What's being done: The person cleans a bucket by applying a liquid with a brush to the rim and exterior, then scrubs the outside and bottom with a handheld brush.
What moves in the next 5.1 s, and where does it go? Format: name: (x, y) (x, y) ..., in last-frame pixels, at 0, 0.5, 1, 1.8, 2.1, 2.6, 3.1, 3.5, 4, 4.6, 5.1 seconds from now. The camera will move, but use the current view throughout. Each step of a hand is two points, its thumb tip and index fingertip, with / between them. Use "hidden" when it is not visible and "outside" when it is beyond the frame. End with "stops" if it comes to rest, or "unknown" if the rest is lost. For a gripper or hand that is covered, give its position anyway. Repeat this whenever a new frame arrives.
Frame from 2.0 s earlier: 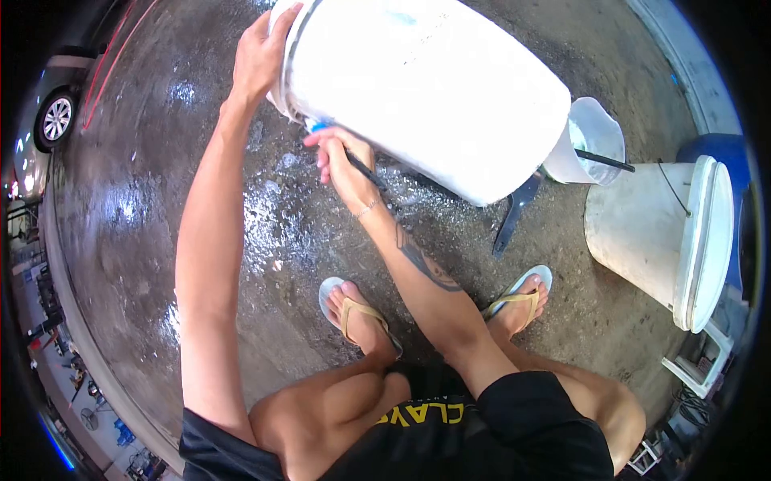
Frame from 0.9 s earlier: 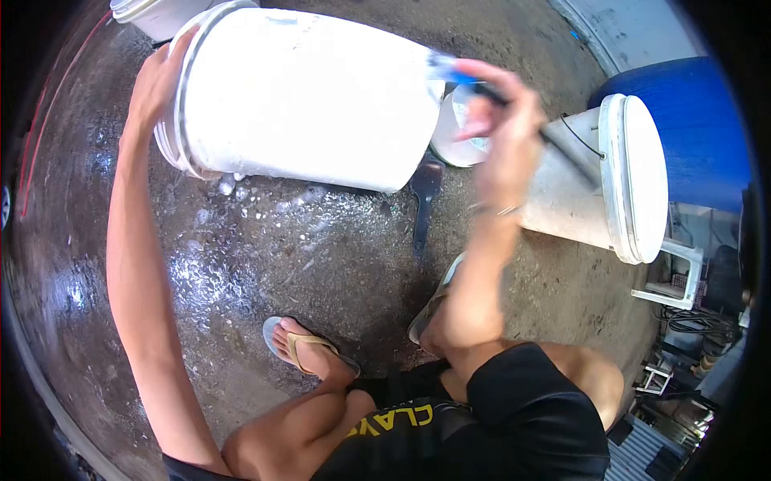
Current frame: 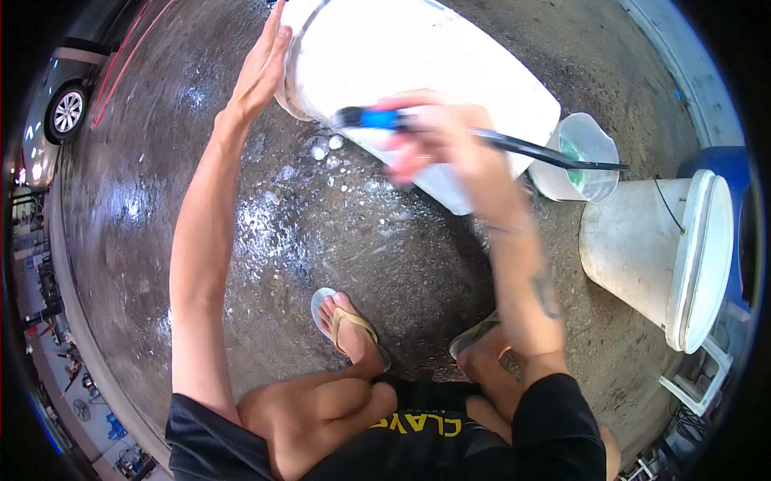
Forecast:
white plastic bucket with printed label: (419, 87) (415, 97) (410, 97) (407, 98) (361, 109) (372, 104) (362, 116) (371, 121) (339, 150) (293, 209) (334, 194)
thin detailing brush with blue collar: (452, 130) (319, 131) (317, 134) (278, 127) (294, 27) (303, 47) outside (266, 43) (268, 18) (252, 50) outside
left hand: (298, 29)/(283, 3) (285, 39)/(274, 12) (287, 36)/(275, 11) (282, 37)/(281, 12) (275, 23)/(299, 22) (288, 18)/(307, 26) (271, 35)/(289, 58) (270, 51)/(293, 66) (242, 97)/(274, 95) (214, 160)/(246, 144) (234, 150)/(245, 137)
right hand: (415, 106)/(385, 106) (299, 102)/(287, 102) (292, 103)/(279, 104) (266, 111)/(264, 103) (254, 53)/(284, 53) (242, 73)/(252, 87) (249, 18)/(264, 20) (228, 74)/(241, 72) (230, 53)/(241, 65) (220, 88)/(226, 107) outside/(329, 2)

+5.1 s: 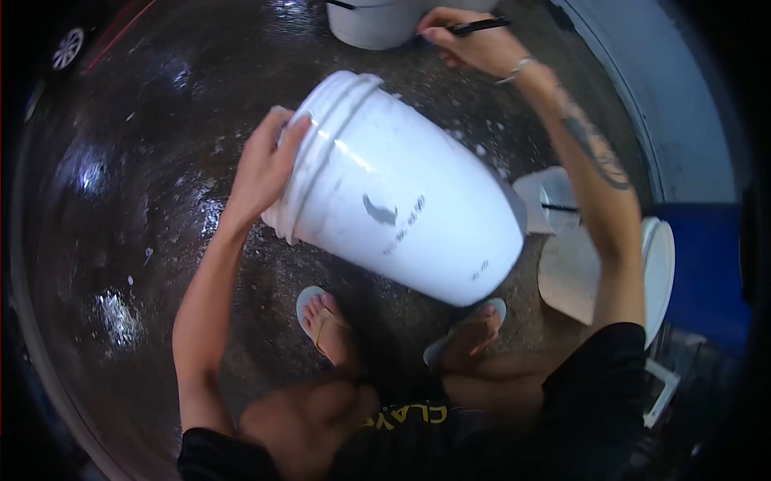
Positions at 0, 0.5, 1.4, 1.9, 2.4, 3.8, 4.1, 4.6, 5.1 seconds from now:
white plastic bucket with printed label: (392, 192) (436, 164) (341, 146) (372, 158) (405, 103) (336, 141) (351, 135) (368, 162) (374, 153)
thin detailing brush with blue collar: (458, 30) (545, 177) (520, 171) (561, 205) stops
black scrub brush with handle: (476, 260) (476, 260) (476, 260) (492, 219) (556, 211) (462, 91) (482, 109) (385, 117) (473, 114)
left hand: (316, 127)/(310, 120) (406, 61)/(366, 31) (285, 55)/(271, 36) (317, 64)/(280, 64) (386, 13)/outside (303, 211)/(243, 176) (319, 224)/(257, 178) (329, 252)/(289, 202) (283, 232)/(301, 229)
right hand: (430, 34)/(426, 37) (551, 194)/(551, 185) (501, 196)/(501, 196) (484, 233)/(495, 214) (569, 229)/(563, 190) (432, 84)/(445, 56) (458, 107)/(470, 74) (422, 114)/(422, 54) (464, 127)/(467, 84)

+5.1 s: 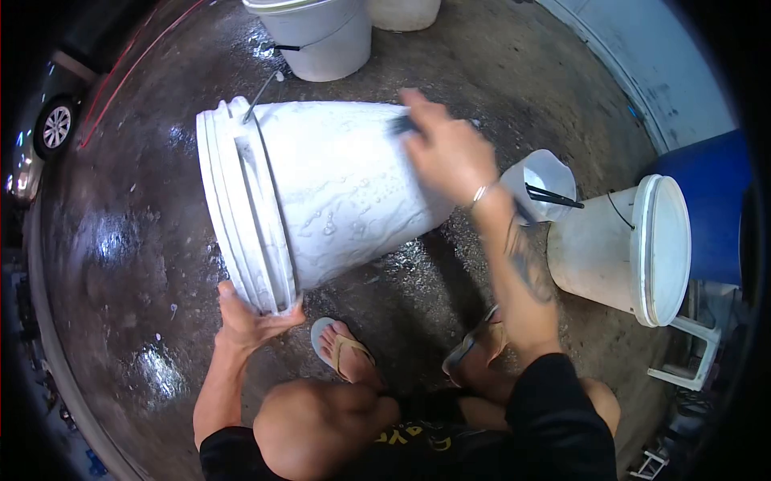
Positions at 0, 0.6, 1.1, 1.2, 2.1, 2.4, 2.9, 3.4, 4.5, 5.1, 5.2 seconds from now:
white plastic bucket with printed label: (328, 192) (328, 194) (321, 193) (298, 200) (299, 174) (294, 177) (294, 184) (295, 169) (325, 174) stops
black scrub brush with handle: (412, 127) (360, 108) (317, 121) (354, 134) (397, 118) (325, 92) (258, 140) (399, 225) (323, 142) (423, 227) (381, 116)
left hand: (255, 281)/(282, 273) (293, 299)/(242, 288) (278, 298)/(255, 271) (243, 240)/(210, 223) (216, 124)/(193, 152) (209, 120)/(191, 156) (189, 128)/(198, 139) (181, 124)/(191, 138) (242, 65)/(245, 76) (221, 80)/(230, 88) (226, 77)/(233, 87)
right hand: (399, 145)/(395, 100) (345, 112)/(347, 64) (307, 121)/(305, 66) (334, 143)/(329, 91) (379, 127)/(386, 85) (301, 122)/(305, 82) (258, 160)/(243, 110) (382, 238)/(339, 217) (328, 165)/(276, 174) (428, 222)/(392, 234) (403, 153)/(361, 136)

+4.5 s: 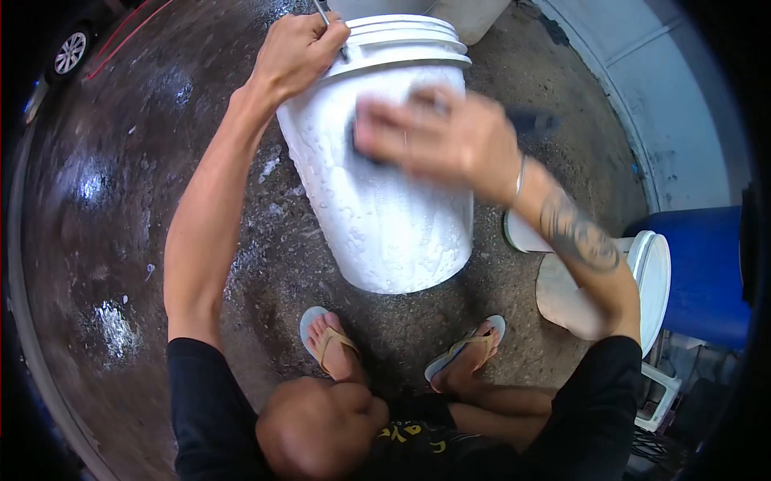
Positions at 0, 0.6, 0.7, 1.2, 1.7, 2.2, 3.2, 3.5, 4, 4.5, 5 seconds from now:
white plastic bucket with printed label: (383, 162) (383, 161) (389, 162) (389, 166) (404, 181) (391, 174) (283, 201) (301, 165) (383, 150) (377, 157) (417, 165)
black scrub brush with handle: (392, 130) (458, 236) (456, 122) (465, 128) (433, 148) (497, 128) (442, 174) (470, 173) (514, 121) (485, 122) (513, 167)
left hand: (336, 23)/(326, 36) (308, 29)/(307, 42) (318, 28)/(314, 42) (296, 48)/(298, 52) (325, 57)/(311, 78) (282, 68)/(274, 86) (143, 227)/(157, 219) (163, 240)/(176, 228) (271, 216)/(281, 214) (231, 172)/(242, 171) (368, 159)/(351, 141)
right hand: (410, 155)/(368, 148) (470, 233)/(448, 237) (469, 164)/(453, 138) (468, 166)/(468, 125) (456, 173)/(455, 134) (478, 142)/(500, 92) (435, 154)/(427, 146) (480, 152)/(462, 155) (503, 116)/(535, 96) (475, 131)/(501, 91) (497, 187)/(517, 146)

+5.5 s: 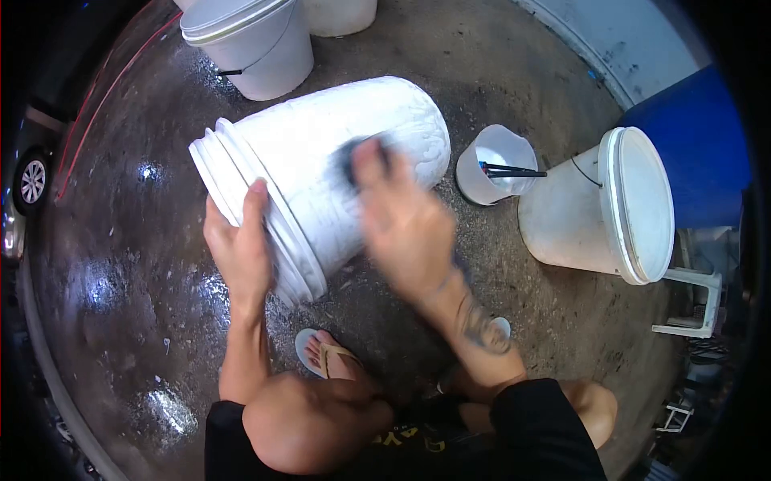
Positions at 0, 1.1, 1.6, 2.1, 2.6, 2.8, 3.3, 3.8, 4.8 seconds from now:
white plastic bucket with printed label: (319, 183) (299, 162) (283, 181) (289, 186) (282, 186) (276, 179) (265, 185) (308, 197) (328, 209)
black scrub brush with handle: (365, 164) (353, 136) (287, 178) (289, 136) (308, 157) (314, 143) (333, 144) (380, 105) (380, 82)
left hand: (255, 182)/(242, 172) (303, 247)/(275, 234) (295, 267)/(269, 251) (315, 275)/(305, 266) (307, 276)/(295, 262) (287, 261)/(266, 247) (266, 263)/(242, 248) (353, 296)/(352, 293) (372, 317)/(368, 299)
right hand: (389, 185)/(392, 129) (366, 155)/(356, 110) (313, 197)/(275, 158) (320, 144)/(290, 114) (340, 169)/(311, 136) (334, 158)/(315, 122) (332, 170)/(333, 137) (392, 134)/(372, 98) (375, 106)/(354, 90)

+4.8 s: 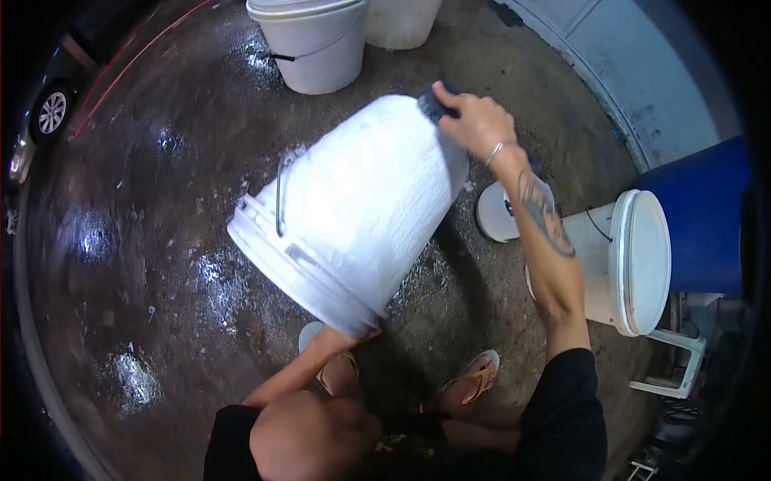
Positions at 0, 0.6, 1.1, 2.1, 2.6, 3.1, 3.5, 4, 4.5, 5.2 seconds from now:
white plastic bucket with printed label: (353, 214) (341, 202) (327, 189) (342, 240) (375, 251) (361, 247) (355, 229) (355, 236) (364, 227) (354, 220)
black scrub brush with handle: (441, 106) (329, 223) (455, 139) (422, 140) (449, 129) (435, 155) (370, 209) (469, 143) (334, 254) (475, 159)
left hand: (374, 328)/(374, 310) (355, 325)/(353, 317) (317, 294)/(313, 280) (274, 313)/(259, 272) (343, 355)/(373, 298) (311, 280)/(307, 266) (295, 252)/(297, 241) (298, 275)/(296, 265) (296, 279)/(292, 273) (286, 268)/(280, 230)
right hand: (432, 127)/(414, 107) (398, 196)/(375, 156) (439, 158)/(451, 123) (430, 158)/(420, 116) (453, 148)/(451, 117) (441, 149)/(449, 124) (406, 200)/(405, 159) (453, 176)/(448, 146) (386, 247)/(386, 206) (474, 160)/(488, 129)

